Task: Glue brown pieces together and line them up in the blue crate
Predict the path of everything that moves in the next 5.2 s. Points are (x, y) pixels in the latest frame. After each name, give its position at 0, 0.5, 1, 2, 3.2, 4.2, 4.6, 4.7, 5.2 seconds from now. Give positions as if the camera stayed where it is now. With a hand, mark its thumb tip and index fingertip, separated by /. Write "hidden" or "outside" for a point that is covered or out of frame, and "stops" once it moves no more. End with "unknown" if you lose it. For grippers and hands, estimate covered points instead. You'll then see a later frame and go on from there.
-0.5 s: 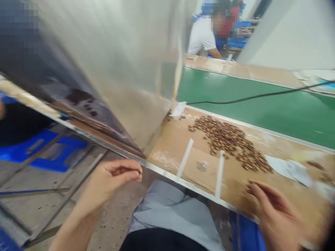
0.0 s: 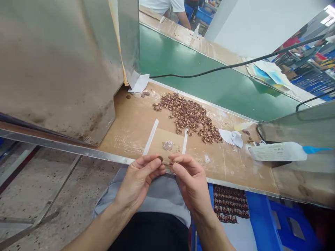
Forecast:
brown piece with legs: (171, 164) (166, 166) (196, 149) (168, 145) (166, 142) (178, 147) (179, 149) (179, 151) (169, 157)
brown oval shell piece: (162, 162) (162, 168) hidden hidden hidden (153, 155) (158, 156) (160, 158) (162, 160)
left hand: (162, 160)/(158, 157) (163, 165)/(162, 170) (164, 174)/(169, 169) (147, 147)/(151, 142) (147, 147)/(151, 142) (152, 156)/(156, 150) (157, 156)/(159, 153) (158, 157)/(160, 154) (162, 159)/(161, 159)
right hand: (174, 166)/(176, 161) (167, 166)/(169, 163) (198, 150)/(198, 148) (174, 145)/(168, 144) (172, 142)/(166, 141) (184, 148)/(180, 145) (185, 150)/(181, 148) (183, 154)/(181, 151) (173, 158)/(172, 155)

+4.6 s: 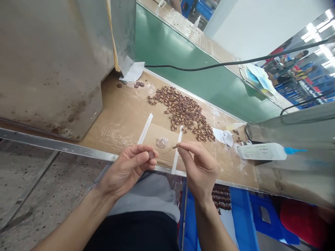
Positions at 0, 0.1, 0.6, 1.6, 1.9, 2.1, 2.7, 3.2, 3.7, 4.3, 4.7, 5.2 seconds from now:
brown piece with legs: (175, 147) (175, 150) (165, 156) (163, 158) (163, 159) (163, 160) (164, 161) (187, 158) (193, 149) (196, 151) (206, 190) (220, 204)
brown oval shell piece: (151, 155) (154, 156) (157, 159) (157, 160) (158, 160) (159, 161) (163, 161) (187, 158) (193, 149) (196, 150) (205, 190) (219, 203)
left hand: (151, 155)/(152, 150) (152, 155)/(154, 152) (156, 158)/(156, 157) (157, 159)/(157, 156) (159, 160)/(157, 157) (160, 159)/(158, 157) (165, 161)/(161, 158) (172, 160)/(171, 153) (166, 157)/(166, 151) (174, 163)/(172, 157) (202, 196)/(204, 195) (210, 207)/(222, 214)
right hand: (181, 149)/(178, 146) (180, 152)/(179, 149) (169, 157)/(169, 154) (167, 161)/(166, 158) (168, 162)/(166, 160) (169, 162)/(167, 161) (171, 165)/(169, 162) (194, 161)/(192, 156) (198, 153)/(194, 149) (201, 157)/(198, 152) (213, 195)/(219, 195) (230, 210)/(238, 208)

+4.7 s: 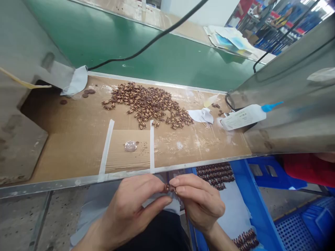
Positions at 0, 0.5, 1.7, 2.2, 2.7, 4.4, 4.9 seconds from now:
brown piece with legs: (170, 188) (186, 198) (239, 187) (228, 185) (231, 186) hidden hidden
brown oval shell piece: (169, 188) (185, 198) (239, 187) (228, 185) (231, 186) hidden hidden
left hand: (168, 196)/(169, 194) (180, 203)/(190, 209) unknown
right hand: (180, 191)/(177, 192) (198, 201)/(199, 201) (237, 181)/(237, 182) (226, 183)/(228, 181) (234, 180)/(234, 182) unknown

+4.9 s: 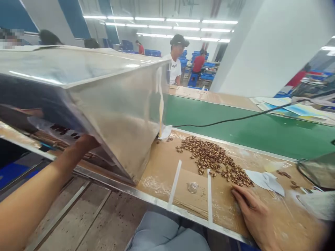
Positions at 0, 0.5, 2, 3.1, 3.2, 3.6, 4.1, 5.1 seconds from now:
brown piece with legs: hidden (226, 192) (219, 188) (193, 185) (193, 185) (195, 184) (192, 182) (197, 182)
right hand: (234, 194)/(231, 187) (228, 197)/(228, 191) (222, 190)/(220, 187) (199, 186)/(194, 185) (199, 186)/(194, 185) (200, 185)/(196, 184) (198, 182)/(193, 180) (201, 184)/(198, 182)

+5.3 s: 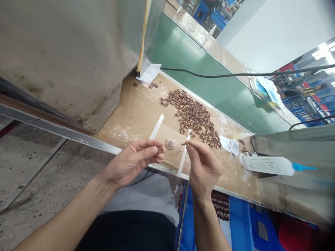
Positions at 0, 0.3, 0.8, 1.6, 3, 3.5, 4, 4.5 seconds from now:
brown piece with legs: (184, 144) (183, 156) (180, 157) (177, 159) (182, 159) (202, 152) (200, 150) (207, 158)
brown oval shell piece: (160, 149) (169, 155) (172, 158) (172, 161) (181, 158) (202, 152) (200, 150) (207, 157)
left hand: (160, 150)/(162, 145) (168, 154)/(169, 151) (173, 157)/(173, 156) (173, 159)/(172, 157) (182, 157)/(178, 154) (168, 151)/(168, 151) (167, 151)/(167, 151) (179, 166)/(177, 162)
right hand: (190, 146)/(189, 143) (188, 157)/(187, 154) (184, 158)/(184, 155) (181, 161)/(182, 158) (186, 162)/(188, 159) (207, 155)/(205, 151) (205, 154)/(202, 151) (211, 163)/(211, 159)

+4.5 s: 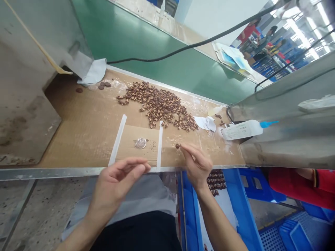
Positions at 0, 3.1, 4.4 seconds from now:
brown piece with legs: (177, 146) (231, 195) hidden
brown oval shell piece: (177, 146) (231, 195) hidden
left hand: (146, 166)/(146, 162) (184, 194)/(184, 195) unknown
right hand: (183, 150)/(180, 147) (237, 187)/(234, 189) unknown

